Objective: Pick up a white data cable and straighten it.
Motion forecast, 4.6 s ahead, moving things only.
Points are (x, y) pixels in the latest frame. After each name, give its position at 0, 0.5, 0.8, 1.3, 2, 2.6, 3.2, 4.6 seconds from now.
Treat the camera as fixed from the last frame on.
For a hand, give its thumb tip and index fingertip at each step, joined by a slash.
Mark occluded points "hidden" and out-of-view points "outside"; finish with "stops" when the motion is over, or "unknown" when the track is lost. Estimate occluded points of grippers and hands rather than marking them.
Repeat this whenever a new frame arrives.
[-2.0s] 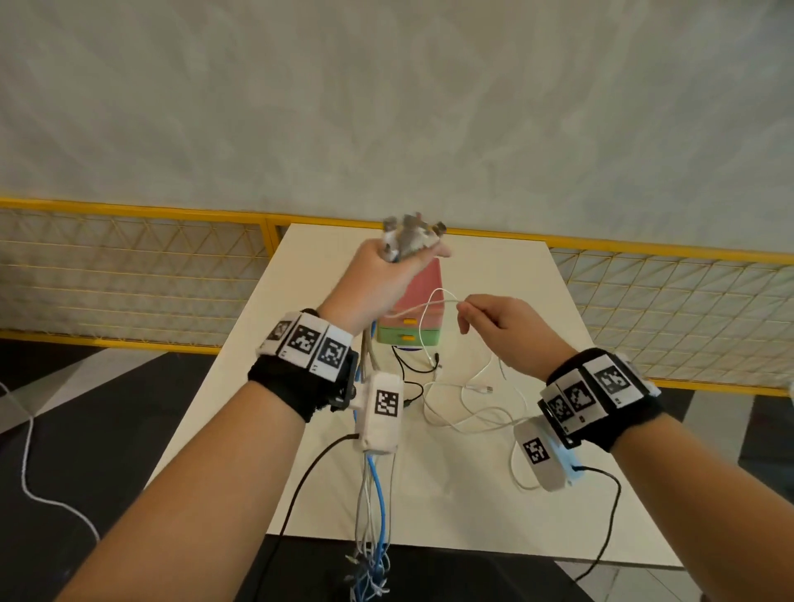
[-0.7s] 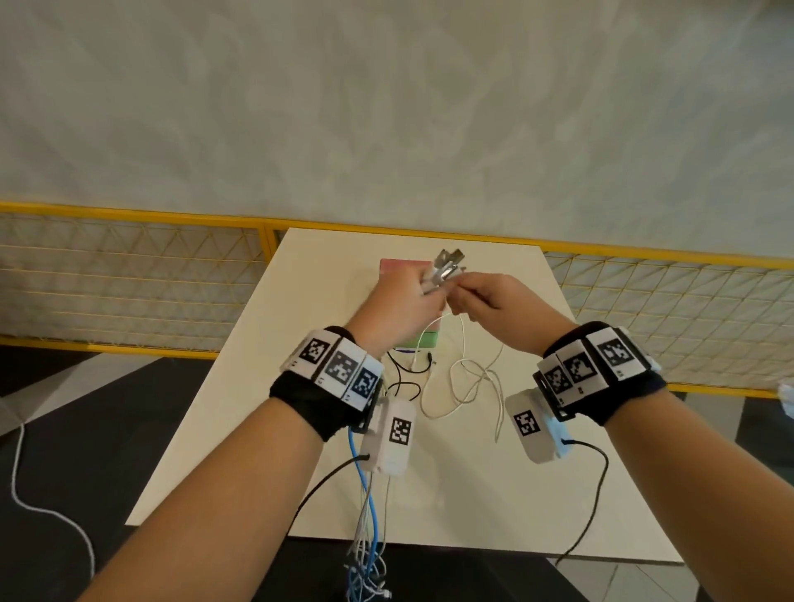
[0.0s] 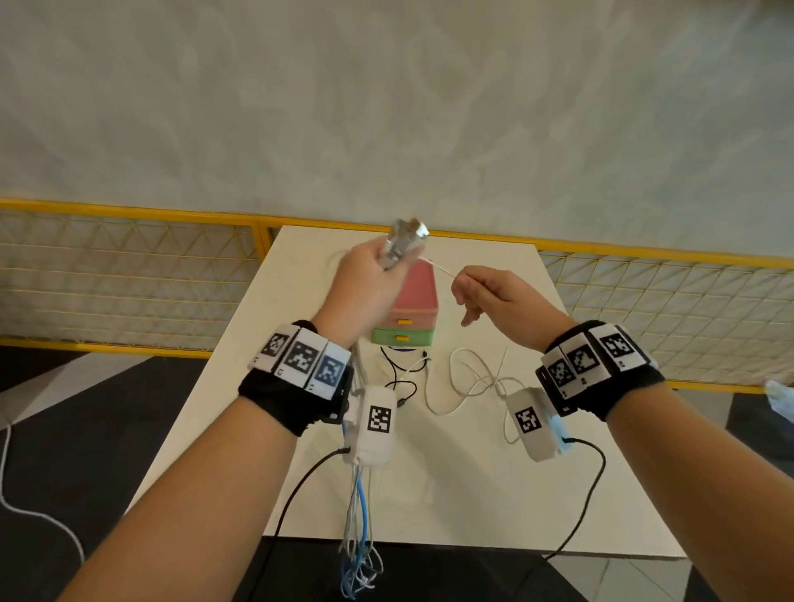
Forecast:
bundle of white and blue data cables: (360, 372) (358, 482) (341, 365) (345, 363) (429, 418) (463, 444) (462, 450) (463, 401)
white data cable: (444, 271) (485, 338) (436, 260) (426, 235) (467, 492) hidden hidden hidden
left hand: (420, 240)/(410, 268) (445, 261)/(435, 287) (390, 216)/(387, 238) (390, 212)/(389, 222) (505, 294)/(520, 344) (457, 236)/(460, 312) (473, 293)/(487, 334) (478, 289)/(497, 303)
right hand: (462, 277)/(462, 304) (447, 276)/(446, 299) (471, 277)/(470, 299) (489, 288)/(483, 311) (435, 375)/(420, 361) (429, 343)/(435, 372) (431, 352)/(420, 385) (437, 340)/(476, 253)

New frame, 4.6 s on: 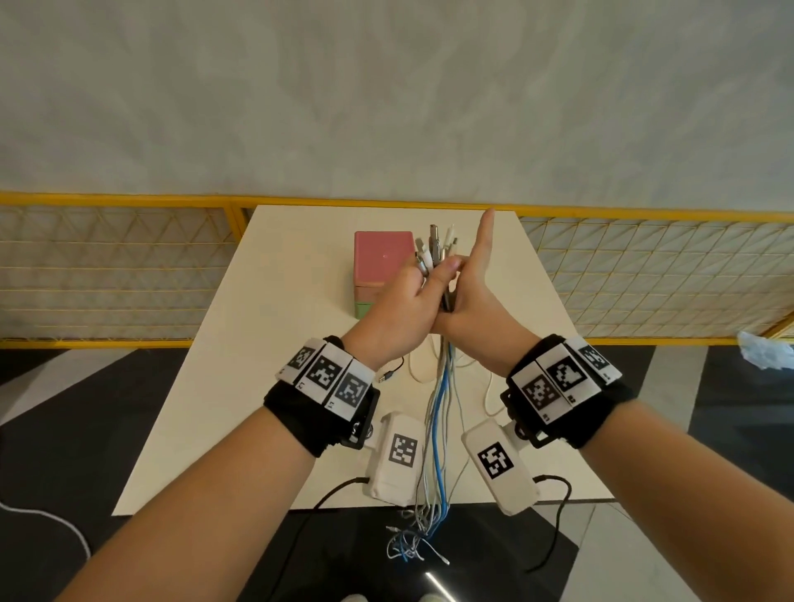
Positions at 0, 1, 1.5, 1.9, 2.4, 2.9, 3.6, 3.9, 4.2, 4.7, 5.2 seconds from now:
bundle of white and blue data cables: (444, 366) (379, 327) (386, 341) (385, 344) (420, 365) (392, 368) (382, 392) (369, 391) (367, 477) (325, 405) (335, 414)
white data cable: (486, 395) (486, 395) (449, 342) (474, 301) (564, 238) (512, 375) hidden hidden (492, 265) (428, 270) (416, 307)
left hand: (453, 254)/(473, 267) (385, 228)/(365, 259) (394, 249)/(382, 271) (394, 237)/(396, 274) (455, 256)/(471, 270) (353, 249)/(372, 285) (441, 272)/(443, 309) (445, 302)/(444, 316) (351, 249)/(349, 249) (312, 252)/(318, 270) (325, 255)/(328, 264)
right hand: (415, 308)/(450, 217) (470, 312)/(464, 315) (464, 355)/(474, 346) (480, 305)/(459, 305) (459, 286)/(437, 301) (440, 339)/(432, 360) (436, 280)/(440, 293) (434, 287)/(449, 295) (457, 268)/(456, 283) (468, 275)/(466, 297) (458, 322)/(449, 342)

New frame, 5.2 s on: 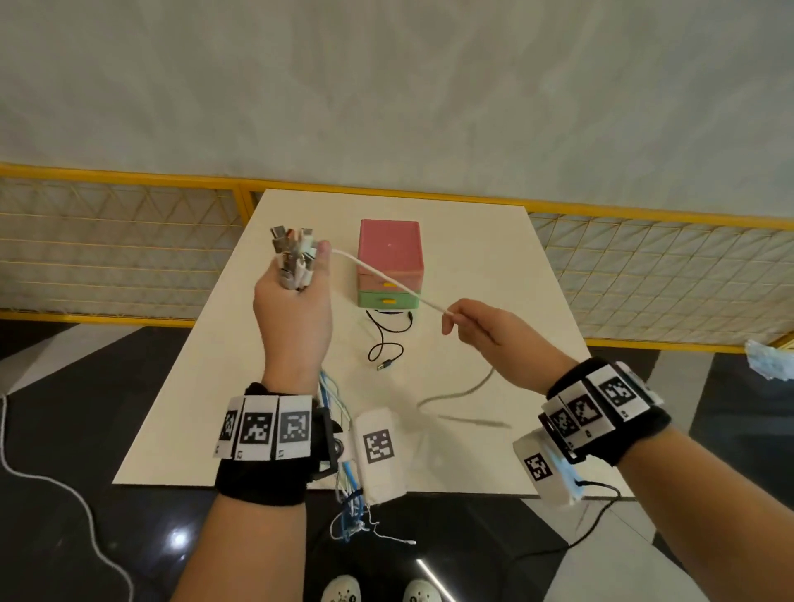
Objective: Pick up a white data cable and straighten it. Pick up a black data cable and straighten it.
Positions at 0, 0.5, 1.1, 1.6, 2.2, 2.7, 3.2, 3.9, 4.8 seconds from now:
bundle of white and blue data cables: (329, 397) (329, 423) (416, 423) (431, 403) (415, 389) (361, 358) (327, 353) (331, 381) (345, 375)
white data cable: (391, 281) (401, 453) hidden hidden hidden hidden hidden hidden hidden
black data cable: (386, 336) (386, 336) (386, 336) (386, 336) (386, 336) (386, 336) (386, 336) (371, 350) (376, 369)
left hand: (326, 239)/(329, 249) (349, 267)/(357, 327) (445, 292)/(428, 237) (457, 241)/(455, 283) (442, 253)/(458, 295) (350, 191)/(331, 253) (335, 229)/(315, 273) (382, 276)/(366, 305) (356, 253)/(364, 297)
right hand: (456, 313)/(446, 333) (400, 412)/(416, 439) (372, 330)/(397, 371) (400, 304)/(408, 320) (364, 340)/(364, 309) (367, 444)/(373, 410) (386, 359)/(386, 343) (392, 331)/(382, 343) (362, 319)/(362, 330)

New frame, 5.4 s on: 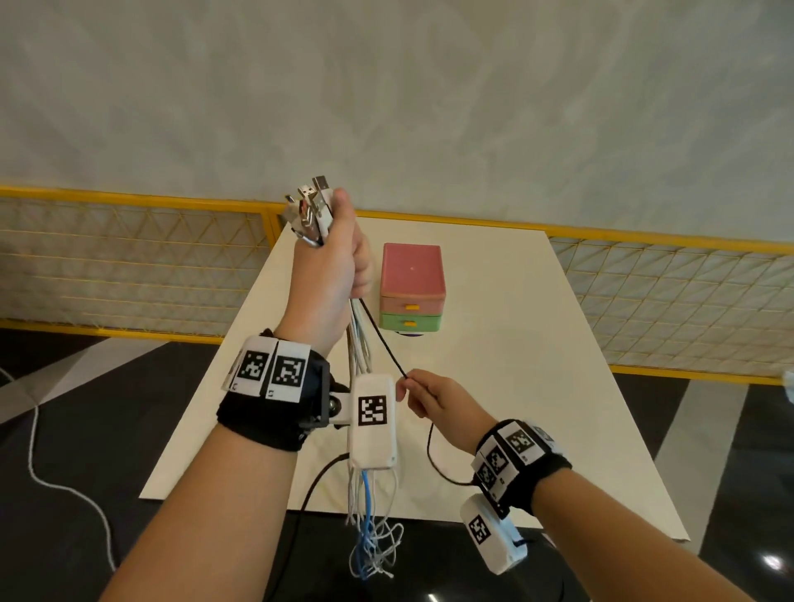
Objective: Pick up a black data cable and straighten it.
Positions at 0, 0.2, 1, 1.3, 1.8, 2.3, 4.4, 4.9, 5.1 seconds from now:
bundle of white and blue data cables: (360, 354) (362, 355) (382, 349) (392, 357) (382, 366) (423, 410) (444, 413) (436, 404) (455, 417)
black data cable: (397, 366) (411, 383) (389, 332) (397, 329) (397, 368) (448, 410) (395, 426) (404, 403) (418, 429)
left hand: (342, 192)/(338, 248) (359, 194)/(350, 249) (409, 189)/(422, 239) (412, 196)/(434, 247) (381, 187)/(372, 247) (462, 304)/(439, 209) (508, 319)/(468, 314) (433, 255)/(414, 279) (391, 243)/(376, 268)
right hand: (409, 379)/(399, 399) (412, 399)/(398, 394) (385, 398)/(383, 368) (389, 405)/(400, 376) (366, 440)/(383, 374) (392, 324)/(399, 340) (418, 345)/(428, 341) (406, 327)/(416, 340) (424, 336)/(428, 366)

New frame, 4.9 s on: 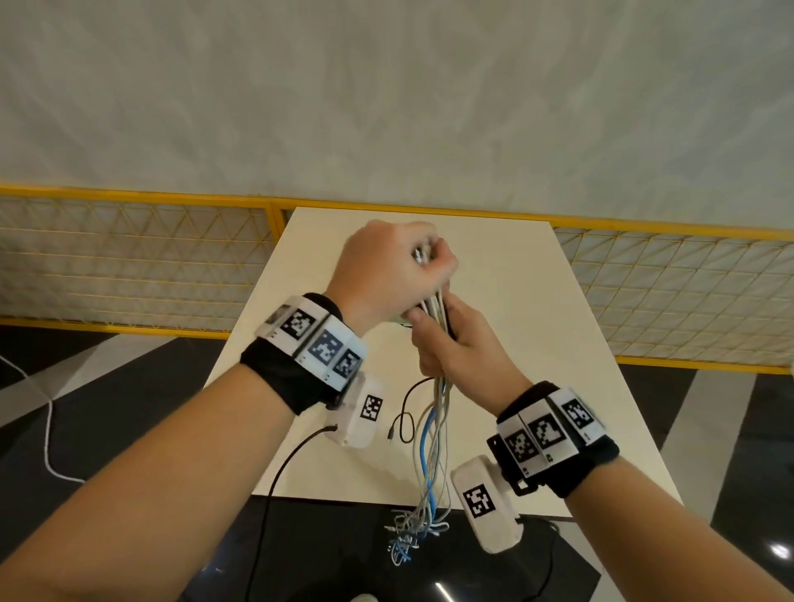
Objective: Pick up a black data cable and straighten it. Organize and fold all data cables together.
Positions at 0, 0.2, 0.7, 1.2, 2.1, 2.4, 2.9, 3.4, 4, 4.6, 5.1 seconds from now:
bundle of white and blue data cables: (440, 391) (459, 404) (459, 383) (439, 325) (431, 308) (411, 296) (416, 293) (425, 302) (438, 285) (414, 173) (396, 158)
black data cable: (409, 392) (423, 417) (427, 398) (391, 274) (340, 313) (332, 362) hidden hidden hidden hidden hidden
left hand: (437, 245)/(417, 269) (395, 234)/(380, 259) (432, 262)/(431, 274) (354, 212)/(358, 224) (331, 226)/(339, 214) (352, 266)/(360, 280) (401, 226)/(411, 223) (448, 241)/(448, 285) (444, 297)/(449, 291) (408, 173)/(416, 193) (372, 151)/(387, 170)
right hand: (411, 316)/(420, 329) (428, 325)/(433, 355) (420, 307)/(416, 333) (446, 341)/(455, 362) (433, 320)/(443, 341) (419, 300)/(410, 288) (408, 304)/(409, 311) (412, 293)/(408, 301) (445, 283)/(428, 266) (419, 288)/(420, 286) (461, 301)/(470, 298)

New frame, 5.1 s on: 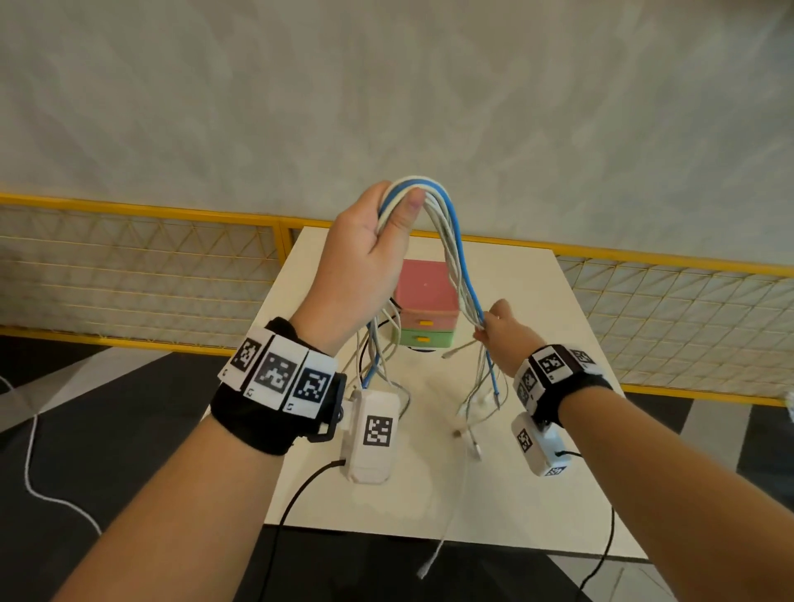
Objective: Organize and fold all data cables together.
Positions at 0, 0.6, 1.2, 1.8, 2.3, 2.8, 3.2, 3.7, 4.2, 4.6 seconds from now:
bundle of white and blue data cables: (424, 189) (426, 207) (463, 340) (476, 316) (481, 332) (561, 359) (522, 400) (616, 424) (621, 454) (616, 454)
left hand: (419, 185)/(430, 203) (412, 208)/(419, 226) (475, 305)/(464, 281) (457, 330)/(456, 337) (482, 340)/(469, 349) (468, 343)/(466, 346) (458, 332)/(449, 332) (466, 341)/(452, 335) (447, 350)/(455, 345) (508, 296)/(494, 317)
right hand: (476, 327)/(484, 324) (512, 292)/(508, 256) (469, 334)/(461, 271) (510, 327)/(500, 320) (494, 329)/(488, 321) (471, 356)/(459, 324) (489, 347)/(489, 330) (477, 346)/(468, 329) (472, 347)/(460, 338) (474, 352)/(472, 361)

